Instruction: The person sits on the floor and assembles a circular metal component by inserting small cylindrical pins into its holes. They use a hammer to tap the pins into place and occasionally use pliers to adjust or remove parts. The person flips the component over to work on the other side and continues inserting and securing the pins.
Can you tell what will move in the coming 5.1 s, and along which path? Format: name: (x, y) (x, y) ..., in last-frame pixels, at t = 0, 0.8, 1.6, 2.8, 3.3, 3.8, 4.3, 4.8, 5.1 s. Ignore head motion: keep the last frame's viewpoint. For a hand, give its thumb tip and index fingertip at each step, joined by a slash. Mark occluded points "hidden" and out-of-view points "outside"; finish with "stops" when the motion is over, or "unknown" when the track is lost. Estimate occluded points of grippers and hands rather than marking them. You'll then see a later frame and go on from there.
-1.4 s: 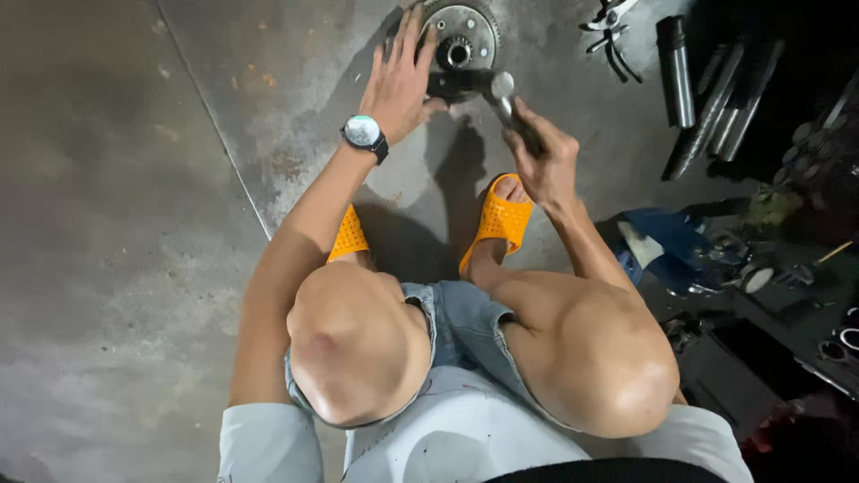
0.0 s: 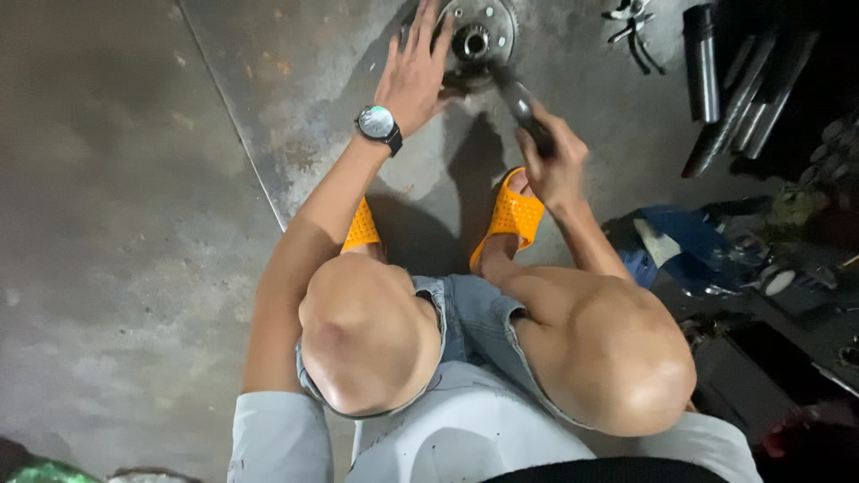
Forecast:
steel hammer: (521, 105) (532, 121) (568, 104) (573, 104) (576, 96) (502, 56) (497, 52) (549, 46) (588, 141)
small metal pin: hidden hidden outside (452, 11) (459, 15) hidden hidden hidden hidden
left hand: (457, 91)/(450, 15) (447, 94)/(449, 14) (423, 102)/(416, 79) (450, 9)/(450, 13) (447, 14)/outside (432, 28)/outside (438, 72)/(440, 58) (439, 63)/(448, 53) outside
right hand: (529, 131)/(535, 123) (524, 132)/(531, 116) outside (559, 124)/(589, 109) (570, 123)/(584, 124) (502, 80)/(511, 40) (496, 69)/(504, 29) (539, 71)/(555, 35) (578, 161)/(590, 142)

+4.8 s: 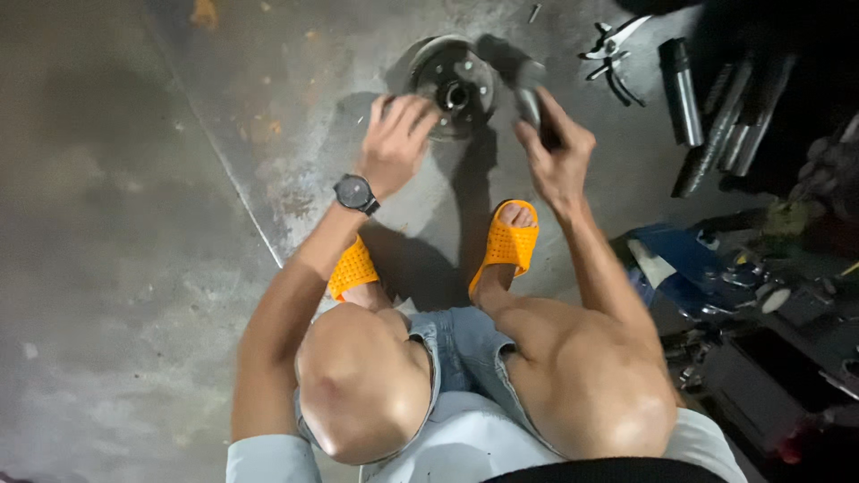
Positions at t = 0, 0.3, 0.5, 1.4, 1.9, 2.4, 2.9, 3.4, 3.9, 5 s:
round metal gear drum with holes: (452, 89) (452, 89) (452, 89) (452, 89) (452, 89) (452, 89) (452, 89) (452, 89) (452, 89) (444, 125)
steel hammer: (530, 105) (576, 182) (576, 203) (528, 166) (523, 174) (473, 150) (463, 150) (469, 156) (599, 166) (595, 179)
small metal pin: (534, 12) (502, 39) (486, 53) (402, 124) (425, 106) hidden hidden hidden hidden hidden
left hand: (426, 121)/(434, 111) (515, 32)/(533, 19) (520, 30)/(526, 22) (422, 113)/(423, 116) (420, 109)/(418, 110) (422, 106)/(415, 68) (387, 124)/(387, 99) (374, 148)/(376, 141) (396, 139)/(401, 131) (377, 112)/(423, 110)
right hand: (523, 125)/(536, 91) (569, 199)/(580, 179) (567, 218)/(581, 202) (528, 194)/(536, 167) (524, 201)/(533, 172) (477, 169)/(484, 141) (469, 165)/(473, 144) (472, 169)/(478, 146) (587, 196)/(608, 176) (424, 192)/(456, 76)

